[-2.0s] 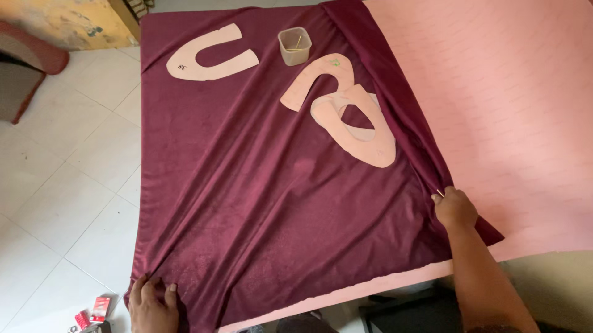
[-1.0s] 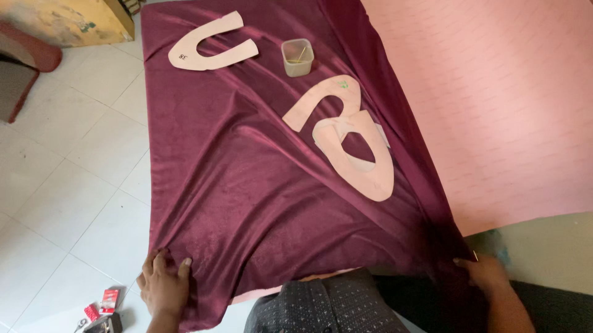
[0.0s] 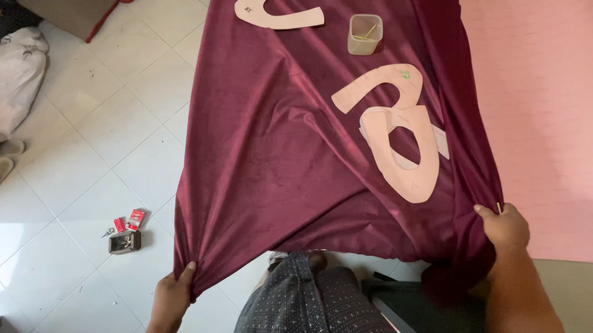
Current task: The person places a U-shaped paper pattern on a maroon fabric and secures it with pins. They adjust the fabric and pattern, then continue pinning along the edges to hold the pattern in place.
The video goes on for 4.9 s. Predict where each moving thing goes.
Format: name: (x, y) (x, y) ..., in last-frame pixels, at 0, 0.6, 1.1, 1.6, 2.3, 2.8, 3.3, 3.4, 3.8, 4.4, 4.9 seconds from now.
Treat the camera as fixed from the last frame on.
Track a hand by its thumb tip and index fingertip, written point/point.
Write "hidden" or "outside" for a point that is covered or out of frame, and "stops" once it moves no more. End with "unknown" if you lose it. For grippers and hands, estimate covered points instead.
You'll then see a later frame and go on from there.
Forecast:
maroon fabric: (320, 143) (317, 147) (315, 143) (322, 126) (323, 120) (320, 120) (331, 120) (328, 117) (331, 120) (335, 121) (337, 111)
U-shaped paper pattern with green mark: (395, 77) (395, 77) (395, 77) (395, 77) (404, 112) (400, 128) (490, 55) stops
stack of pink U-shaped paper patterns: (408, 166) (408, 166) (417, 198) (405, 200) (457, 96) stops
thin yellow marking stick: (499, 208) (516, 241) (441, 214) (443, 213) (405, 156) (429, 165) (493, 170) (490, 174) (499, 179) (512, 195) (519, 195)
left hand: (192, 261)/(194, 281) (165, 291)/(164, 302) (175, 279)/(168, 289) (191, 241)/(181, 246) (191, 239)/(201, 238) (201, 236)/(209, 242) (203, 232)/(209, 245) (201, 233)/(207, 244) (195, 238)/(203, 245) (200, 251)/(210, 261) (207, 253)/(215, 265)
right hand: (473, 202)/(493, 209) (482, 230)/(511, 239) (414, 215)/(445, 205) (420, 209)/(423, 205) (384, 160)/(420, 162) (410, 168)/(412, 170) (460, 165)/(497, 173) (457, 171)/(499, 176) (471, 174)/(498, 182) (481, 187)/(499, 200) (481, 187)/(504, 203)

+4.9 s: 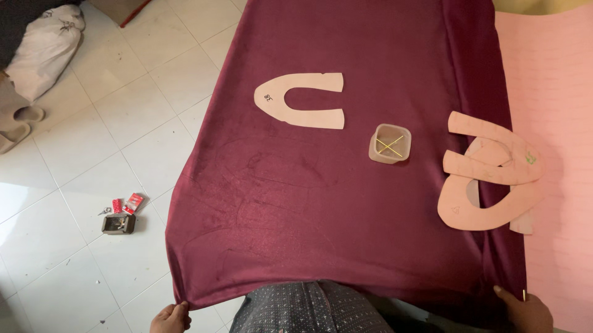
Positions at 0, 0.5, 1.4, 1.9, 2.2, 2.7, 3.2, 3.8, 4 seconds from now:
maroon fabric: (347, 162) (348, 167) (351, 166) (356, 165) (363, 152) (373, 139) (377, 157) (367, 147) (367, 147)
small clear plastic container: (390, 143) (390, 143) (390, 143) (390, 143) (390, 143) (390, 143) (390, 143) (392, 137) (405, 131)
thin yellow marking stick: (524, 295) (528, 298) (530, 299) (532, 294) (480, 267) (405, 227) (401, 228) (412, 161) (406, 157)
left hand: (188, 292)/(193, 306) (194, 300)/(199, 309) (201, 299)/(200, 307) (186, 267)/(188, 273) (178, 201)/(183, 203) (194, 158)/(200, 168) (209, 156)/(205, 153) (255, 163)/(251, 143) (253, 163)/(250, 143)
right hand: (485, 277)/(506, 298) (486, 279)/(506, 304) (487, 282)/(503, 295) (500, 282)/(519, 297) (449, 235)/(457, 232) (388, 225)/(412, 208) (390, 224)/(412, 211) (386, 156)/(438, 152) (394, 151)/(438, 142)

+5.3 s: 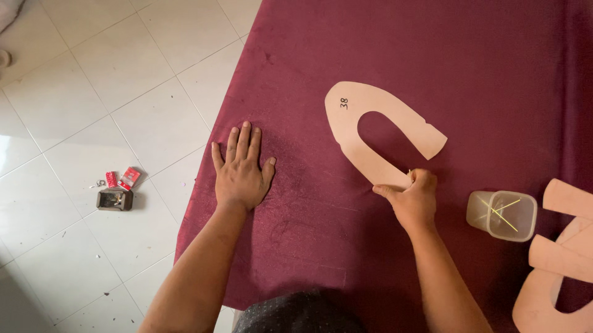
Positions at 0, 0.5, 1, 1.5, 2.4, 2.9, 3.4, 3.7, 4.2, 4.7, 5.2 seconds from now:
U-shaped paper pattern marked 38: (354, 111) (359, 120) (355, 134) (358, 128) (313, 116) stops
thin yellow marking stick: (410, 173) (424, 181) (438, 188) (451, 196) hidden hidden hidden hidden hidden hidden hidden
left hand: (273, 158)/(257, 127) (316, 206)/(317, 175) (317, 182)/(319, 151) (286, 115)/(282, 88) (246, 161)/(241, 143) (246, 161)/(241, 143) (271, 133)/(276, 112) stops
right hand: (377, 187)/(412, 174) (419, 182)/(427, 176) (430, 187)/(433, 182) (430, 187)/(434, 183) (389, 174)/(396, 164) (384, 176)/(391, 166) (382, 175)/(392, 165) (380, 175)/(391, 166) (380, 176)/(389, 166) (380, 174)/(389, 165) (378, 174)/(388, 161)

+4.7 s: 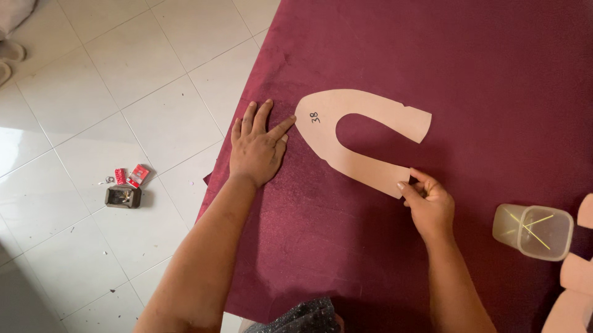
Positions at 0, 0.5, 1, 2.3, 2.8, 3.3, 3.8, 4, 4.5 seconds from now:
left hand: (286, 138)/(293, 117) (283, 137)/(290, 117) (280, 135)/(287, 117) (287, 136)/(293, 118) (285, 139)/(288, 120) (316, 228)/(318, 199) (316, 194)/(315, 164) (312, 168)/(307, 136) (305, 161)/(306, 134)

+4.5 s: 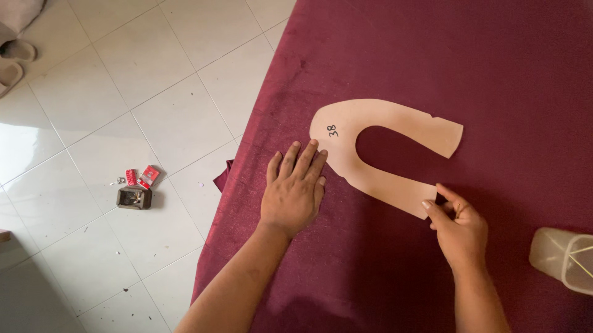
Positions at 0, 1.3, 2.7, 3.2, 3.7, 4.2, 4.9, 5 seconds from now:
left hand: (322, 179)/(322, 149) (313, 173)/(316, 146) (370, 185)/(338, 141) (369, 183)/(338, 140) (368, 183)/(337, 141) (364, 183)/(342, 146) (365, 188)/(357, 155) (365, 188)/(357, 154)
right hand: (424, 204)/(436, 191) (415, 199)/(426, 184) (415, 199)/(429, 182) (415, 199)/(430, 182) (421, 200)/(429, 184) (410, 209)/(428, 182) (410, 215)/(428, 182) (410, 214)/(428, 182)

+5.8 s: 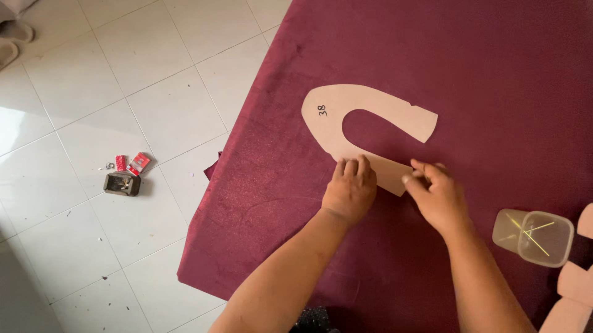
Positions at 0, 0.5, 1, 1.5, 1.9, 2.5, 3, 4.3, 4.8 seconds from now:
thin yellow marking stick: hidden (355, 146) (341, 147) (335, 141) (324, 129) (321, 94) (326, 84) (376, 89) (411, 105)
left hand: (367, 185)/(365, 166) (373, 196)/(374, 173) (374, 200)/(377, 176) (364, 183)/(365, 168) (353, 165)/(354, 149) (351, 159)/(346, 137) (354, 156)/(344, 118) (342, 151)/(365, 115) (351, 150)/(378, 112)
right hand: (402, 177)/(414, 163) (345, 150)/(344, 153) (332, 149)/(334, 149) (327, 139)/(327, 140) (319, 127)/(320, 129) (311, 93)/(312, 98) (318, 84)/(318, 89) (373, 85)/(372, 88) (410, 97)/(408, 101)

